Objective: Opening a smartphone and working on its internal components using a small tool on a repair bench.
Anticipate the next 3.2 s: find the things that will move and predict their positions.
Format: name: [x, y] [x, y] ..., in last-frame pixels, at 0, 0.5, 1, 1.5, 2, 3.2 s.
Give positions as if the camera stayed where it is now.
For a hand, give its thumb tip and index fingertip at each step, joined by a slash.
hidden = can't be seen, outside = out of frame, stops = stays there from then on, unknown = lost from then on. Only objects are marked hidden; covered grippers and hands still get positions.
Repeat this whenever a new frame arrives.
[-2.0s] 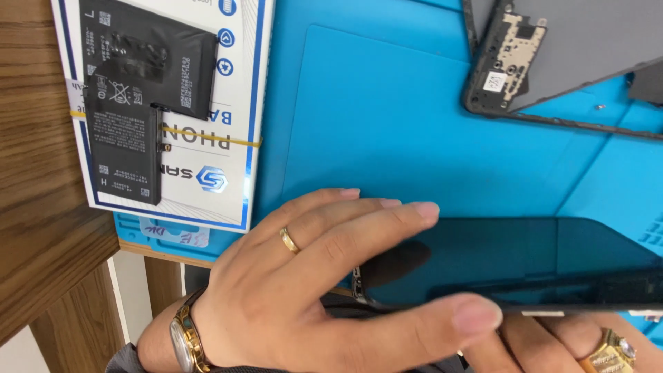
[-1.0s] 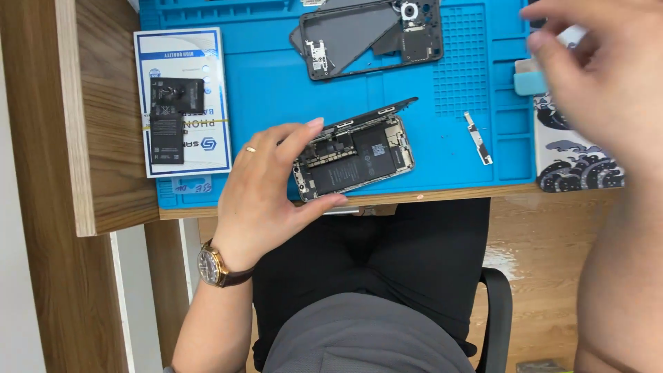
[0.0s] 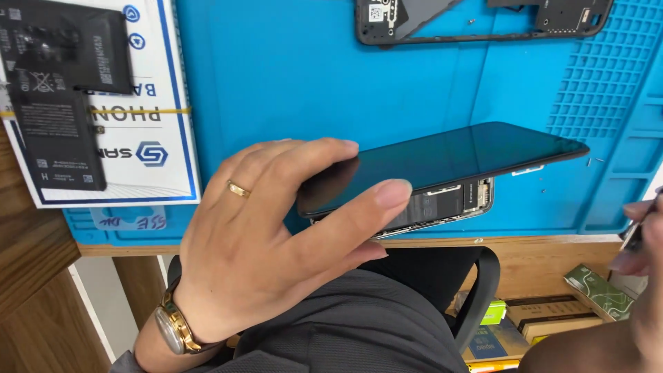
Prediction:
opened smartphone with black screen: [435, 178] [376, 201] [364, 192] [367, 192] [375, 187] [400, 184]
left hand: [389, 230]/[384, 187] [314, 232]/[374, 212] [307, 198]/[369, 218] [302, 203]/[372, 220] [331, 203]/[377, 214] [395, 240]/[380, 207]
right hand: [655, 211]/[631, 208] [435, 219]/[437, 214] [389, 224]/[429, 236] [391, 239]/[419, 225] [374, 271]/[387, 242] [390, 279]/[410, 248]

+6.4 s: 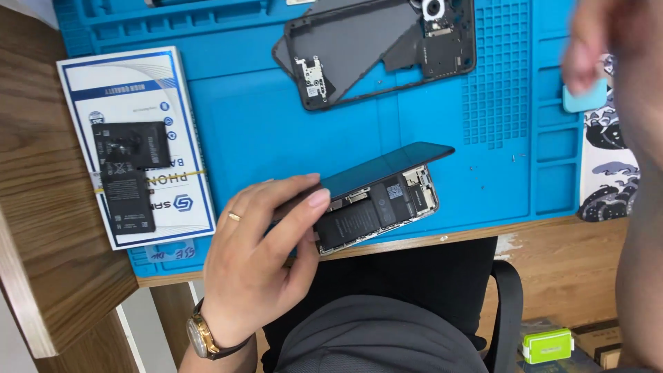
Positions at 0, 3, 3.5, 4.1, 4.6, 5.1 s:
opened smartphone with black screen: [368, 199] [298, 221] [318, 213] [354, 192] [368, 190] [370, 192]
blue precision screwdriver: hidden hidden hidden [621, 160] [544, 208] [533, 189]
left hand: [303, 219]/[322, 193] [267, 238]/[265, 225] [280, 237]/[275, 213] [293, 220]/[313, 199] [307, 212]/[316, 199] [309, 212]/[317, 201]

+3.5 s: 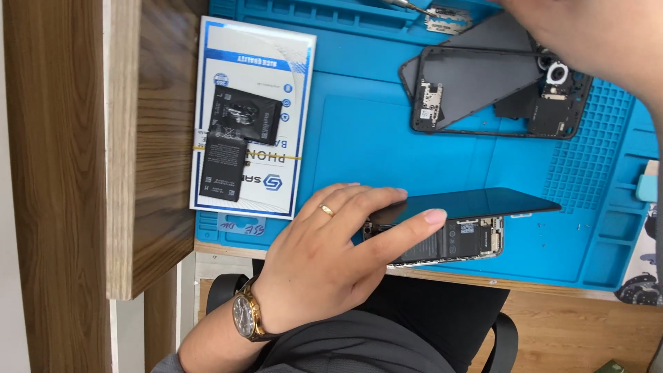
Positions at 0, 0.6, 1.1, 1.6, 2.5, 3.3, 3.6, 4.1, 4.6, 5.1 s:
opened smartphone with black screen: [456, 223] [470, 211] [469, 213] [468, 215] [465, 211] [459, 212] [458, 214] [459, 215] [453, 219] [456, 220]
blue precision screwdriver: hidden outside [619, 274] [611, 253] [602, 254] [562, 292] [515, 286] [503, 274] [597, 288] [615, 254]
left hand: [387, 234]/[429, 213] [399, 221]/[440, 208] [405, 218]/[434, 208] [403, 217]/[434, 210] [397, 217]/[427, 211] [405, 222]/[423, 214] [404, 223]/[422, 215] [403, 222]/[423, 215] [396, 224]/[414, 220] [398, 228]/[420, 218]

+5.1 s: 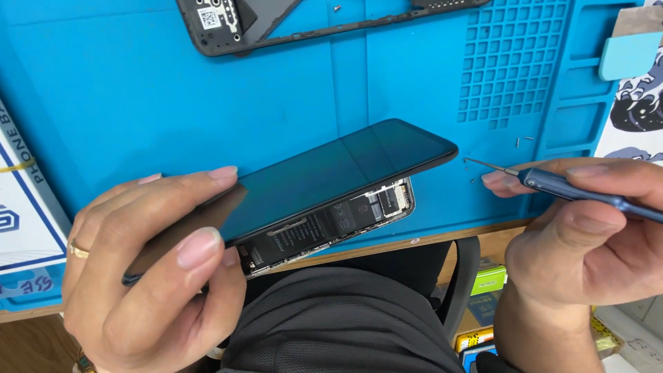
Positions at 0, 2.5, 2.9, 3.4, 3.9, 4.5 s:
opened smartphone with black screen: [311, 199] [72, 245] [61, 266] [76, 248] [61, 265] [177, 287]
blue precision screwdriver: [565, 189] [423, 246] [403, 250] [369, 258] [327, 268] hidden
left hand: [223, 234]/[210, 234] [51, 244]/[97, 250] [52, 251]/[74, 278] [118, 241]/[29, 291] [107, 277]/[13, 307] [134, 314]/[83, 313]
right hand: [592, 210]/[582, 171] [398, 254]/[399, 203] unknown

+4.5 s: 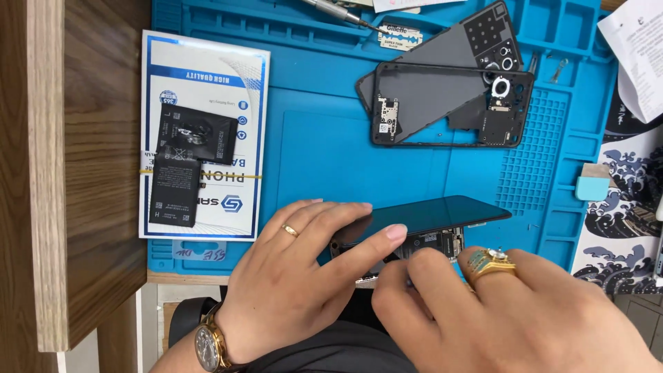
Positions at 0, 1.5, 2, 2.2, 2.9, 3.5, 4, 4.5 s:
opened smartphone with black screen: [420, 230] [364, 209] [371, 208] [372, 208] [357, 214] [400, 211] [425, 225] [421, 218]
blue precision screwdriver: hidden hidden hidden hidden [392, 311] [519, 309] [567, 273] [560, 269]
left hand: [357, 255]/[395, 228] [342, 218]/[364, 219] [350, 222]/[370, 219] [352, 233]/[371, 219] [334, 224]/[362, 222] [365, 235]/[380, 219] [387, 263]/[396, 220] [384, 251]/[396, 218]
right hand: [399, 285]/[427, 284] [368, 278]/[369, 255] [377, 286]/[377, 259] [385, 304]/[380, 266] [394, 295]/[378, 253] [494, 316]/[495, 273] [604, 282]/[581, 274] [596, 282]/[573, 268]

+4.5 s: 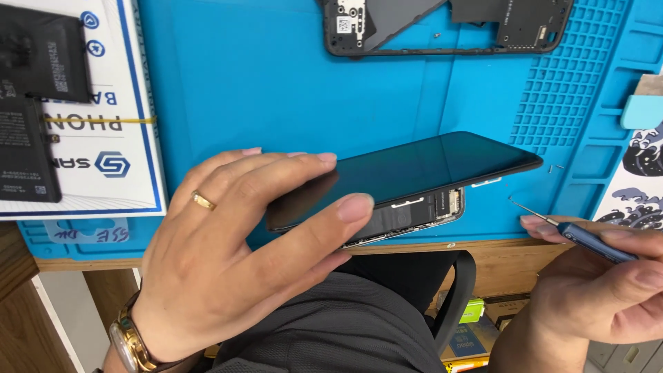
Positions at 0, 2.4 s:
opened smartphone with black screen: [399, 192] [239, 205]
left hand: [347, 235]/[353, 200] [221, 217]/[250, 222]

